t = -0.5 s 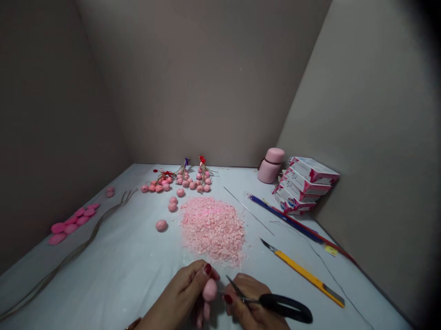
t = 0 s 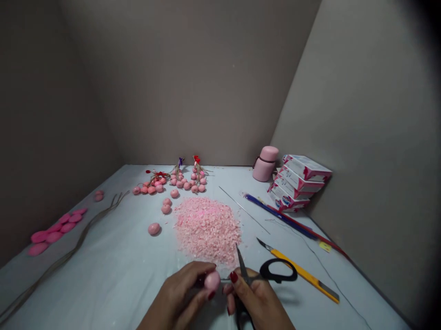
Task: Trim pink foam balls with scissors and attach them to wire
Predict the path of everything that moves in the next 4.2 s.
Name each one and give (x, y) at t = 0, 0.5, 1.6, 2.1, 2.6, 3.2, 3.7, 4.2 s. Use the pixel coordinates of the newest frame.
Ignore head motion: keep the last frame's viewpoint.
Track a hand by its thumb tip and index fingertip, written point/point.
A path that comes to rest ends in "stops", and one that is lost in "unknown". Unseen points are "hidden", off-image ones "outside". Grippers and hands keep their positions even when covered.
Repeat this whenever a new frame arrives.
black-handled scissors: (249, 280) (247, 280) (246, 285) (248, 285) (249, 287) (249, 291) (252, 282) (254, 286)
pink foam ball: (212, 281) (211, 278) (210, 288) (212, 284) (210, 283) (206, 285) (196, 278) (193, 282)
left hand: (210, 288)/(217, 278) (207, 281)/(208, 260) (208, 278)/(213, 269) (210, 294)/(215, 273) (211, 291)/(210, 260) (213, 282)/(215, 293) (197, 259)/(209, 270) (195, 261)/(204, 278)
right hand: (231, 271)/(228, 310) (231, 271)/(227, 314) (227, 277)/(224, 310) (230, 277)/(231, 312) (231, 279)/(229, 313) (228, 285)/(227, 313) (232, 274)/(226, 303) (233, 278)/(232, 304)

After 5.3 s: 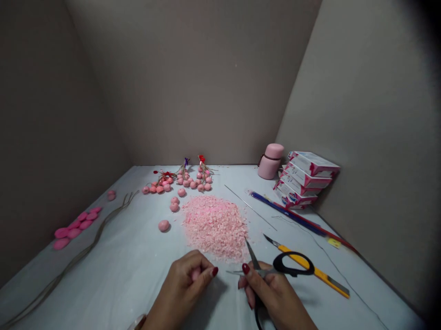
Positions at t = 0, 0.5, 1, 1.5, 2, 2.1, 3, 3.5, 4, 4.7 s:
black-handled scissors: (263, 272) (262, 270) (263, 266) (262, 265) (274, 259) (273, 259) (277, 286) (272, 288) (263, 284) (266, 275)
pink foam ball: (196, 274) (201, 263) (207, 268) (196, 248) (206, 251) (208, 251) (229, 258) (233, 266) (228, 273) (233, 271)
left hand: (215, 265)/(209, 285) (211, 271)/(208, 256) (210, 269)/(216, 257) (197, 252)/(198, 238) (223, 292)/(235, 291) (221, 287)/(234, 280) (230, 257)/(231, 246) (236, 273)/(234, 258) (226, 258)/(233, 262) (238, 279)/(240, 268)
right hand: (242, 263)/(241, 298) (244, 261)/(242, 293) (246, 256)/(242, 285) (246, 255)/(247, 296) (257, 246)/(255, 276) (258, 247)/(253, 276) (254, 270)/(248, 290) (250, 274)/(246, 298) (244, 273)/(241, 299) (246, 265)/(247, 290)

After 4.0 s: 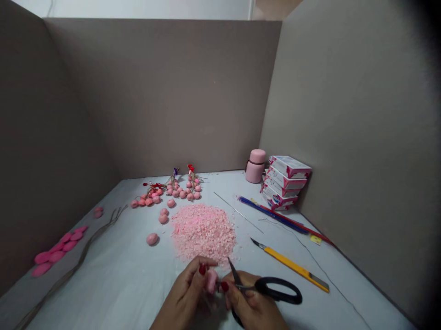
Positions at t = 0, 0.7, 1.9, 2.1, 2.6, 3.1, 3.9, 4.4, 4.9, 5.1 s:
black-handled scissors: (245, 288) (248, 278) (243, 274) (241, 279) (249, 265) (249, 265) (250, 271) (253, 280) (248, 291) (246, 295)
pink foam ball: (211, 280) (215, 278) (200, 287) (198, 289) hidden hidden (203, 272) (204, 271) (207, 276) (207, 279)
left hand: (208, 265)/(218, 269) (218, 285)/(222, 274) (208, 269)/(206, 284) (216, 283)/(217, 292) (208, 285)/(205, 266) (203, 258)/(199, 279) (205, 257)/(203, 276) (213, 274)/(210, 264) (211, 282)/(213, 268) (209, 284)/(214, 270)
right hand: (226, 279)/(225, 306) (228, 270)/(231, 295) (225, 269)/(223, 296) (223, 274)/(228, 308) (231, 256)/(228, 282) (232, 255)/(228, 280) (232, 262)/(228, 287) (233, 269)/(235, 298) unknown

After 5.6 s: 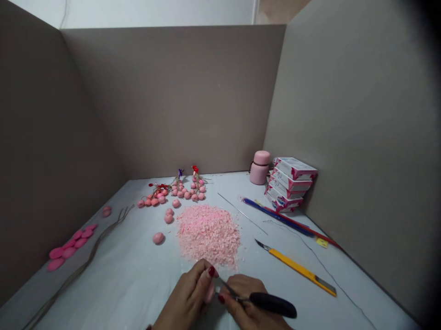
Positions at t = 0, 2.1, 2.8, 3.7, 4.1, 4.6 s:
black-handled scissors: (247, 300) (233, 258) (231, 264) (231, 263) (235, 280) (232, 274)
pink foam ball: (209, 291) hidden (200, 262) (201, 265) (197, 274) (200, 271)
left hand: (211, 266)/(217, 281) (201, 274)/(209, 259) (201, 271)/(206, 253) (198, 271)/(207, 260) (197, 252)/(206, 268) (202, 259)/(207, 268)
right hand: (222, 290)/(223, 310) (219, 253)/(216, 280) (214, 256)/(216, 286) (215, 256)/(212, 275) (211, 274)/(213, 295) (211, 271)/(215, 292)

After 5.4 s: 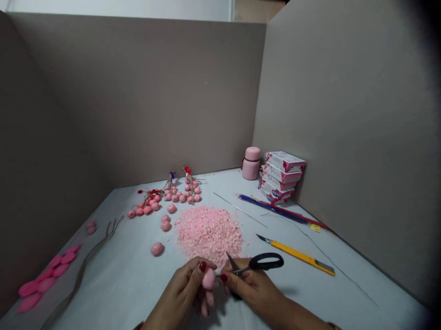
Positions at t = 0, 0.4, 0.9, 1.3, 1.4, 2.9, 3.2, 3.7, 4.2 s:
black-handled scissors: (240, 270) (241, 265) (243, 259) (244, 257) (244, 257) (242, 268) (242, 274) (238, 266) (247, 252)
pink foam ball: (209, 280) (209, 271) (213, 260) (214, 258) (214, 258) (210, 271) (205, 276) (193, 279) (183, 269)
left hand: (207, 260)/(216, 274) (210, 275)/(216, 265) (194, 260)/(194, 251) (194, 266)/(193, 245) (196, 264)/(192, 245) (211, 279)/(218, 269) (206, 259)/(214, 273) (215, 276)/(211, 274) (204, 260)/(197, 276)
right hand: (223, 274)/(229, 294) (225, 264)/(226, 285) (225, 254)/(224, 274) (227, 252)/(226, 272) (227, 253)/(226, 271) (224, 266)/(228, 286) (222, 275)/(232, 295) (221, 264)/(224, 286) (230, 245)/(227, 265)

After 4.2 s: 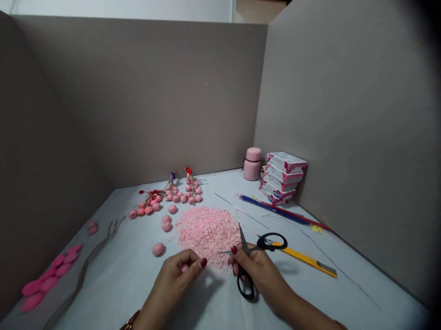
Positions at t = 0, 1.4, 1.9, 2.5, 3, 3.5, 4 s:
black-handled scissors: (248, 252) (248, 252) (247, 253) (253, 272) (250, 277) (256, 299) (246, 277)
pink foam ball: (185, 269) (209, 280) (209, 273) (206, 260) (213, 268) (213, 284) (212, 277)
left hand: (205, 260)/(198, 276) (216, 298)/(214, 275) (213, 285)/(215, 263) (206, 255)/(209, 264) (214, 266)/(215, 257) (214, 264)/(214, 295) (216, 273)/(219, 270)
right hand: (231, 245)/(229, 265) (231, 246)/(231, 265) (230, 247)/(229, 265) (231, 267)/(234, 290) (228, 274)/(232, 296) (223, 289)/(221, 307) (225, 276)/(225, 300)

